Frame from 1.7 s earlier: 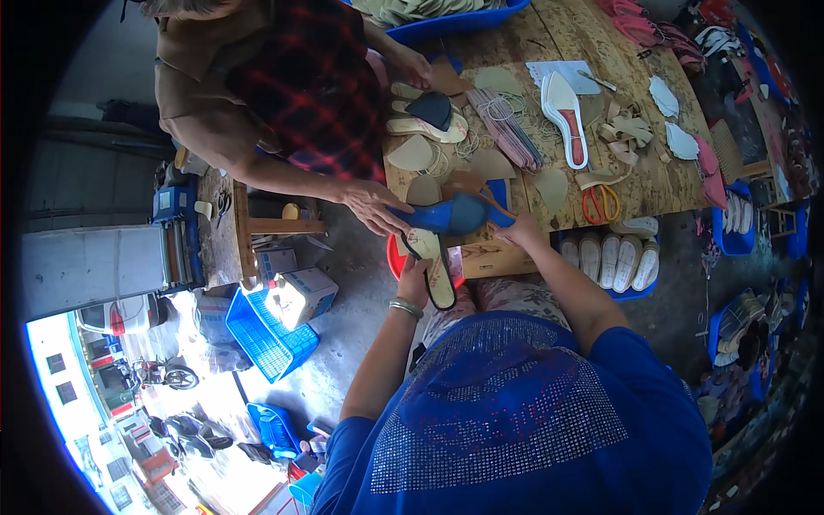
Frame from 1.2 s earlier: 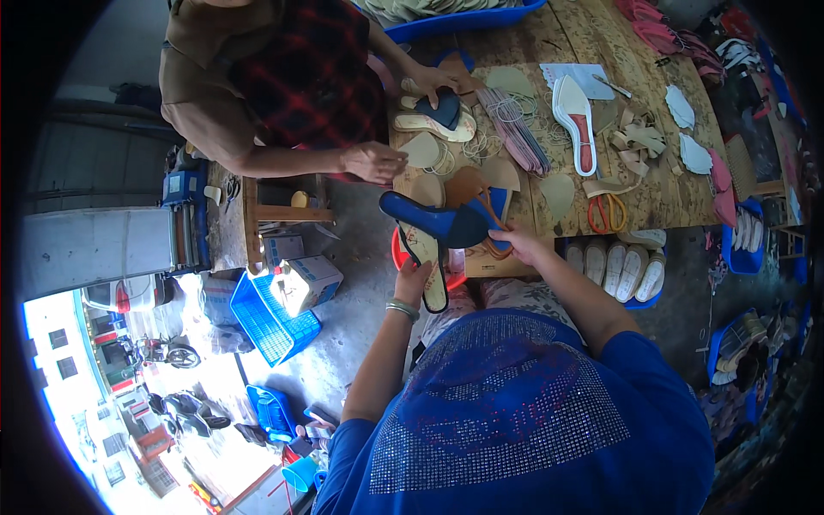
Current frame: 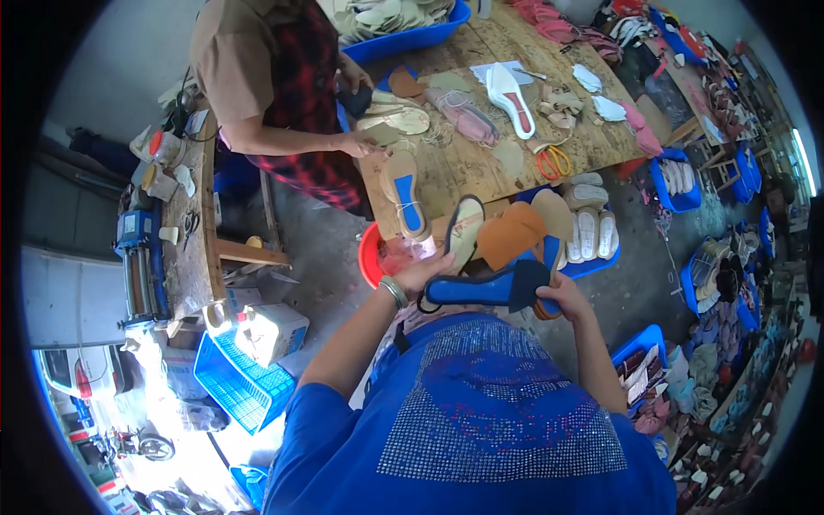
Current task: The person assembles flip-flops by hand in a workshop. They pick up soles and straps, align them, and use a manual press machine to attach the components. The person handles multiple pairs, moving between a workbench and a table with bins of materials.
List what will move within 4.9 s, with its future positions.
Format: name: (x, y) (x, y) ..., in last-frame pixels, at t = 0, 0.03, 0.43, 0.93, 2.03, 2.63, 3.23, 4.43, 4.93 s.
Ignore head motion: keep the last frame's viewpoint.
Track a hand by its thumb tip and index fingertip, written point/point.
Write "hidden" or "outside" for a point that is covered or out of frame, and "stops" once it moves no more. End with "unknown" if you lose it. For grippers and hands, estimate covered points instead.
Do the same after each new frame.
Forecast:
black-edged cream insole: (460, 242) (465, 245) (541, 277) (660, 301) (725, 190) (708, 164) (754, 162) (762, 149) (762, 157)
blue insole with navy toe and cream back: (487, 288) (488, 290) (539, 303) (636, 324) (711, 200) (695, 171) (749, 175) (752, 155) (755, 163)
bunch of brown and blue insoles: (530, 245) (533, 247) (596, 261) (671, 301) (755, 283) (755, 194) (768, 206) (783, 211) (783, 207)
brown and blue insole with cream back: (518, 255) (520, 257) (582, 267) (664, 299) hidden hidden hidden (782, 210) (782, 206)
left hand: (453, 257)/(464, 253) (460, 260)/(473, 258) (538, 308)/(543, 282) (652, 322)/(652, 311) (731, 206)/(725, 200) (717, 178)/(710, 174) (758, 174)/(754, 169) (764, 157)/(763, 157) (765, 163)/(763, 165)
right hand: (538, 290)/(535, 275) (539, 295)/(537, 279) (594, 305)/(590, 286) (667, 330)/(661, 322) (751, 286)/(749, 285) (755, 204)/(751, 202) (763, 213)/(764, 208) (782, 209)/(780, 210) (781, 206)/(780, 207)

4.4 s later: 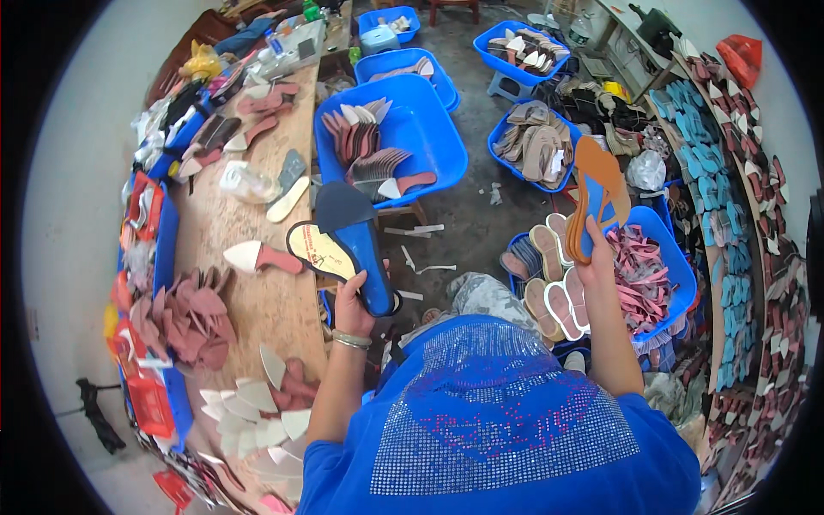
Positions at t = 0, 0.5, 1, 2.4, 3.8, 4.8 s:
black-edged cream insole: (330, 260) (363, 180) (391, 133) (387, 13) outside outside
blue insole with navy toe and cream back: (357, 245) (377, 116) (418, 56) outside outside outside
bunch of brown and blue insoles: (596, 197) (559, 117) (531, 71) outside outside outside
brown and blue insole with cream back: (591, 197) (555, 119) (527, 75) outside outside outside
left hand: (366, 274)/(366, 256) (388, 180)/(393, 174) (419, 133)/(420, 134) (407, 14)/(407, 17) outside outside
right hand: (591, 218)/(585, 211) (553, 126)/(549, 126) (530, 70)/(528, 74) outside outside outside

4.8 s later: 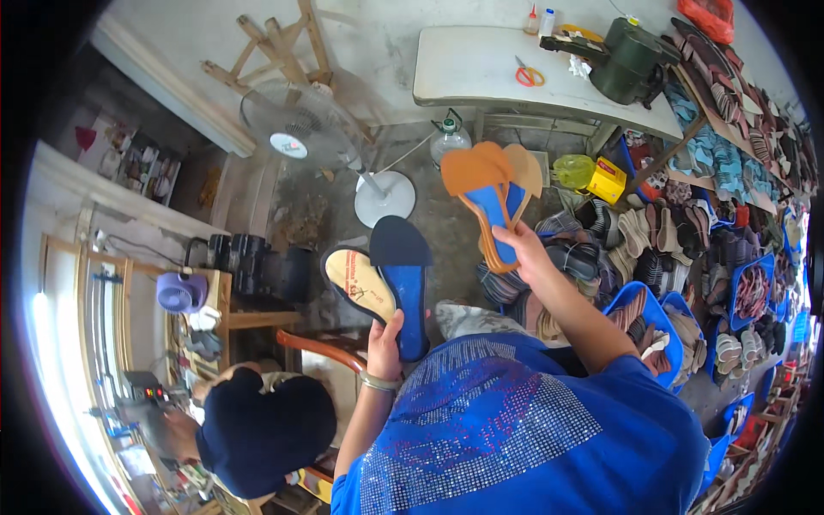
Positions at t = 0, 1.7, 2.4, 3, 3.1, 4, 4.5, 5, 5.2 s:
black-edged cream insole: (366, 291) (428, 73) (429, 72) (455, 54) (474, 49) (536, 40) (543, 41) (531, 41) (536, 47)
blue insole with navy toe and cream back: (404, 283) (437, 84) (443, 80) (458, 66) stops
bunch of brown and blue insoles: (493, 200) (485, 74) stops
brown and blue insole with cream back: (484, 206) (476, 70) stops
left hand: (398, 313)/(401, 298) (433, 85)/(433, 92) (439, 83)/(438, 88) (458, 61)/(462, 65) (472, 54)/(478, 60) (552, 41)/(551, 40) (556, 44)/(557, 44) (551, 43)/(549, 45) (552, 44)/(548, 46)
right hand: (496, 230)/(492, 225) (643, 148)/(636, 150) (640, 138)/(637, 143) (504, 54)/(503, 57) (499, 39)/(500, 43) (556, 51)/(553, 58) (557, 51)/(552, 56) (558, 46)/(556, 52) (560, 47)/(558, 53)

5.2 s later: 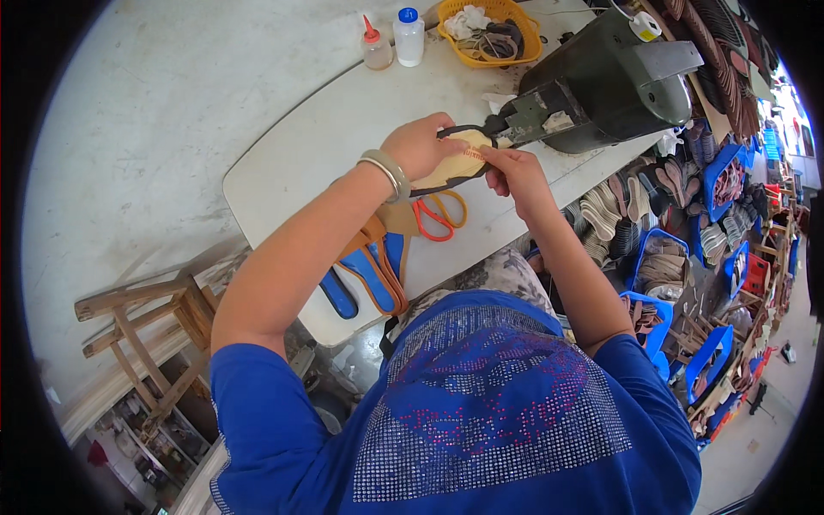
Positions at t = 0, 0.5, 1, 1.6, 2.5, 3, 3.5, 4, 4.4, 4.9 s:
black-edged cream insole: (431, 167) (466, 199) (474, 182) (431, 222) stops
blue insole with navy toe and cream back: (335, 288) (335, 288) (335, 288) (319, 271) (335, 266) (361, 310) (347, 319) (353, 305) (364, 314) (372, 318)
left hand: (463, 146)/(449, 133) (469, 141)/(450, 135) (460, 125)/(432, 129) (330, 275)/(308, 280) (331, 293)/(327, 278) (319, 287)/(368, 263) (307, 295)/(348, 277) (343, 295)/(363, 271) (349, 291)/(362, 260) (348, 286)/(363, 257)
right hand: (484, 148)/(484, 169) (471, 207)/(465, 207) (489, 195)/(482, 188) (460, 226)/(465, 209) (346, 245)/(344, 242) (381, 272)/(369, 264) (367, 283)/(360, 275) (374, 283)/(376, 276) (407, 249)/(398, 240) (411, 250)/(406, 243)

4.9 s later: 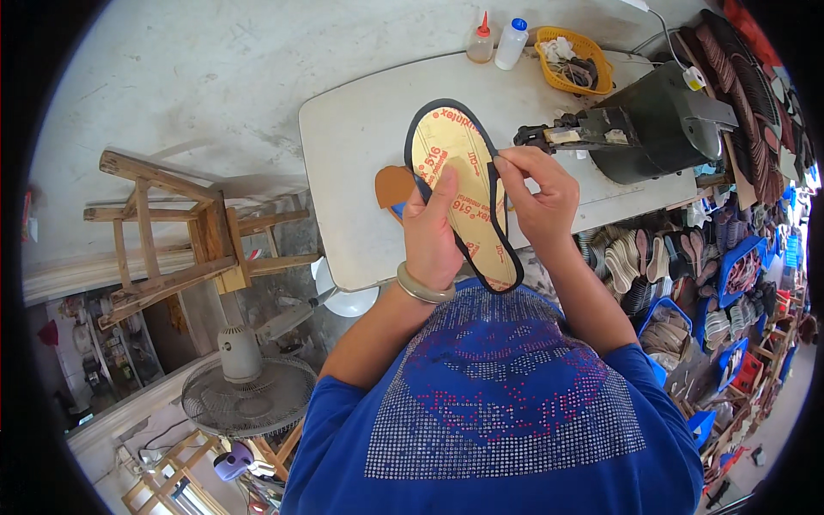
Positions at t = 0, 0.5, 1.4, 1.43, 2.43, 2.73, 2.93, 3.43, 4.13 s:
blue insole with navy toe and cream back: (466, 191) (459, 193) (469, 173) (468, 173) (471, 181) (493, 177) (488, 190) (535, 129) (514, 126)
left hand: (445, 168)/(463, 154) (448, 168)/(459, 156) (459, 156)/(472, 149) (459, 155)/(472, 148) (463, 153)/(478, 151) (497, 155)/(502, 161) (511, 178)/(502, 170) (552, 144)/(547, 116) (536, 125)/(525, 113)
right hand: (504, 162)/(502, 154) (481, 188)/(479, 166) (502, 154)/(501, 152) (500, 155)/(500, 151) (503, 143)/(501, 146) (515, 159)/(514, 170) (549, 165)/(538, 174) (562, 168)/(548, 184) (555, 135)/(547, 157)

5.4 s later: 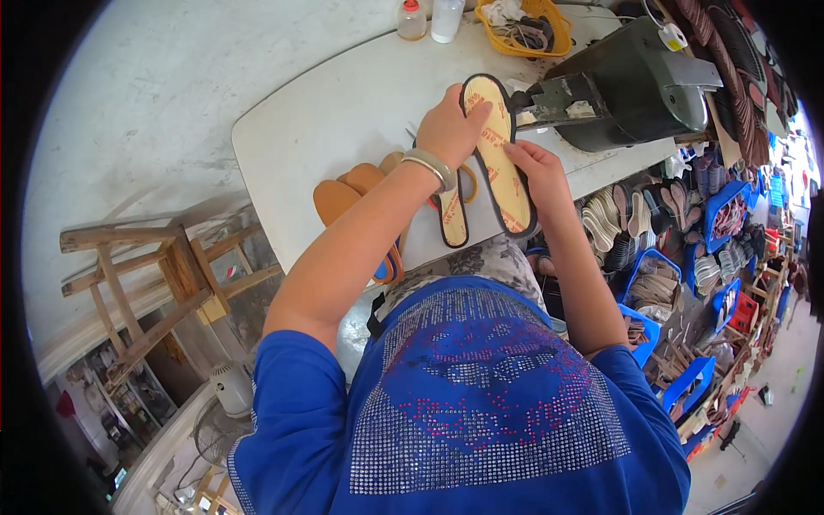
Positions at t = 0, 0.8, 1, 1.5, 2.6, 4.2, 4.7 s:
blue insole with navy toe and cream back: (498, 154) (450, 184) (442, 186) hidden (456, 227) stops
brown and blue insole with cream back: (349, 215) (344, 231) (338, 231) (355, 227) (359, 205) (413, 200) (461, 143)
left hand: (489, 106)/(467, 97) (389, 240)/(344, 228) (373, 238)/(337, 227) (330, 226)/(363, 202) (358, 180)/(389, 161) (410, 166)/(422, 164) (484, 137)/(465, 114)
right hand: (509, 146)/(498, 147) (458, 195)/(466, 183) (443, 193)/(450, 179) (390, 197)/(377, 189) (436, 155)/(424, 151) (447, 154)/(453, 128) (499, 173)/(494, 195)

